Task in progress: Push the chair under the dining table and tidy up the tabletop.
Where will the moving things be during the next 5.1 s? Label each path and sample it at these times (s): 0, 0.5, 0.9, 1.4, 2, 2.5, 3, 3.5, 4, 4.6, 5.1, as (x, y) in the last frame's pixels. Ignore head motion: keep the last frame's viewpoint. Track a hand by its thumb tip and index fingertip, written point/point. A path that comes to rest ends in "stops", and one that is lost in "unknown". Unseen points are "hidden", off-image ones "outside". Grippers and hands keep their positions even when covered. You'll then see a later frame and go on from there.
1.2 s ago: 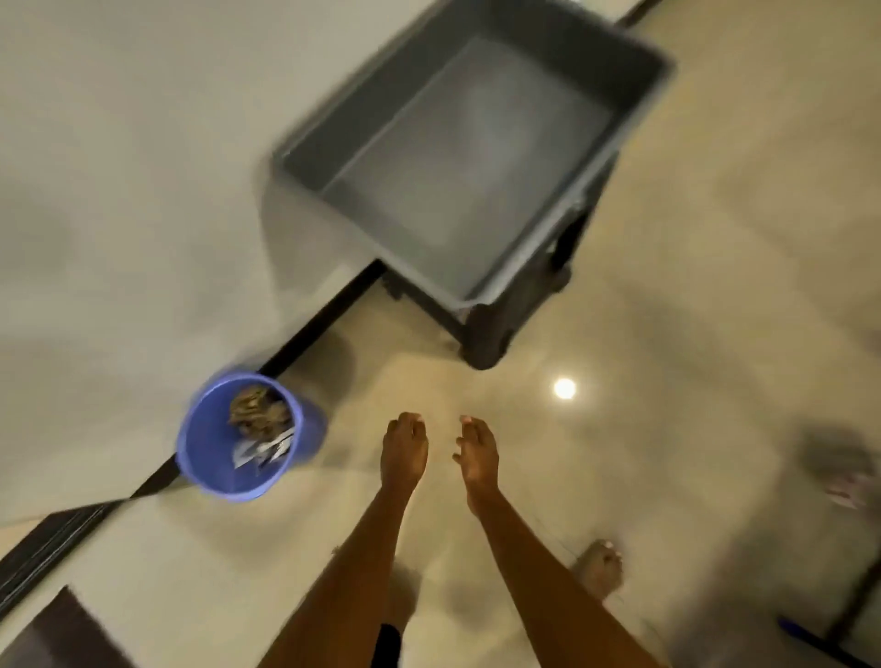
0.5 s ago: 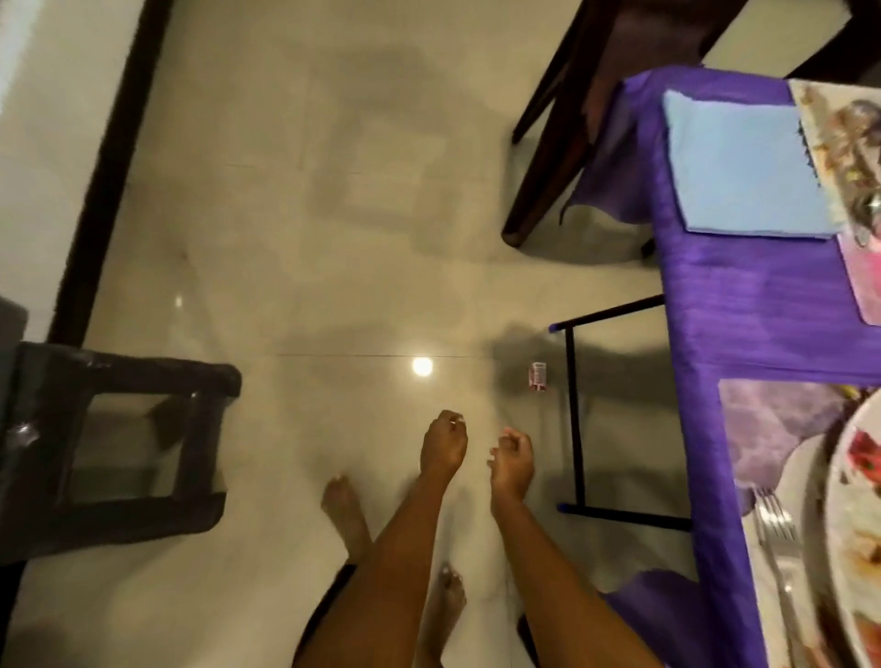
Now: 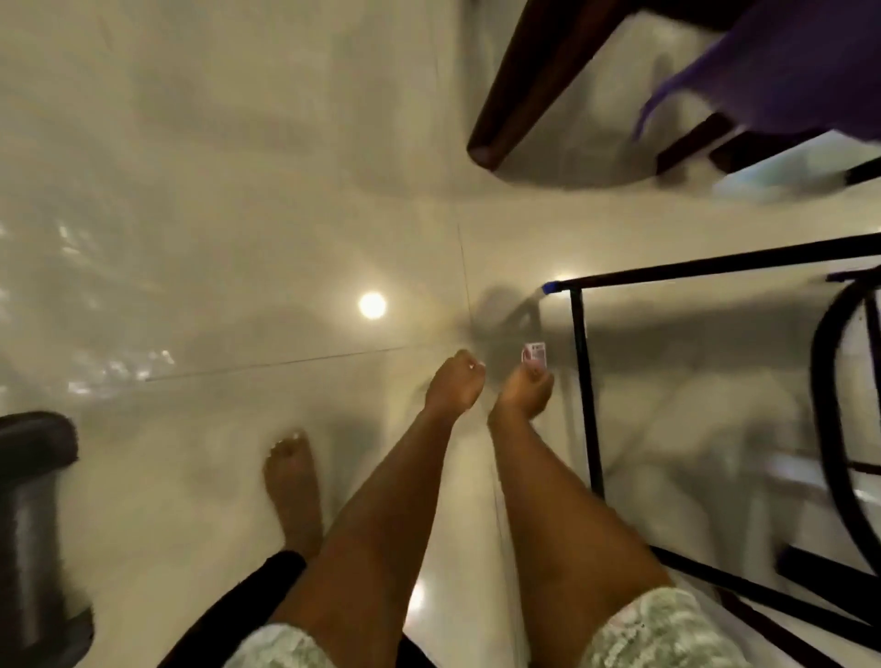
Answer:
small pink drink carton: (534, 358) (529, 361) (430, 417) outside hidden outside outside outside stops
left hand: (477, 362)/(473, 365) (489, 337)/(483, 345) (381, 403)/(377, 399) unknown
right hand: (527, 367)/(528, 367) (515, 349)/(533, 358) (417, 407)/(442, 418) outside unknown

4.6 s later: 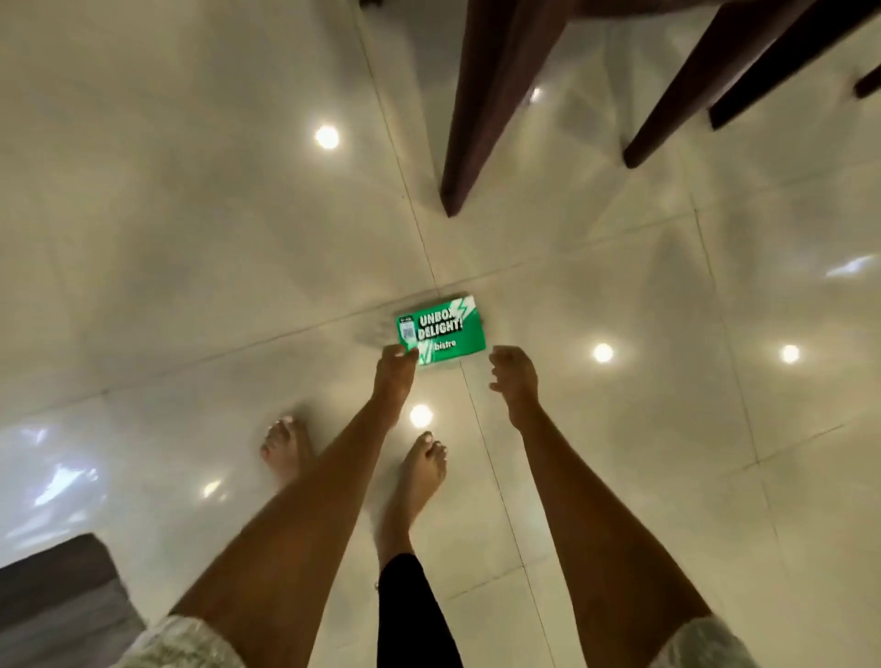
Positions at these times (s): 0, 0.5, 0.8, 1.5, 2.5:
green printed food box: (442, 331) (436, 335) (386, 307) outside outside
left hand: (414, 351)/(407, 352) (401, 334)/(403, 343) (319, 329)/(325, 322) outside outside
right hand: (492, 360)/(487, 354) (472, 343)/(472, 337) (440, 332)/(442, 313) outside outside

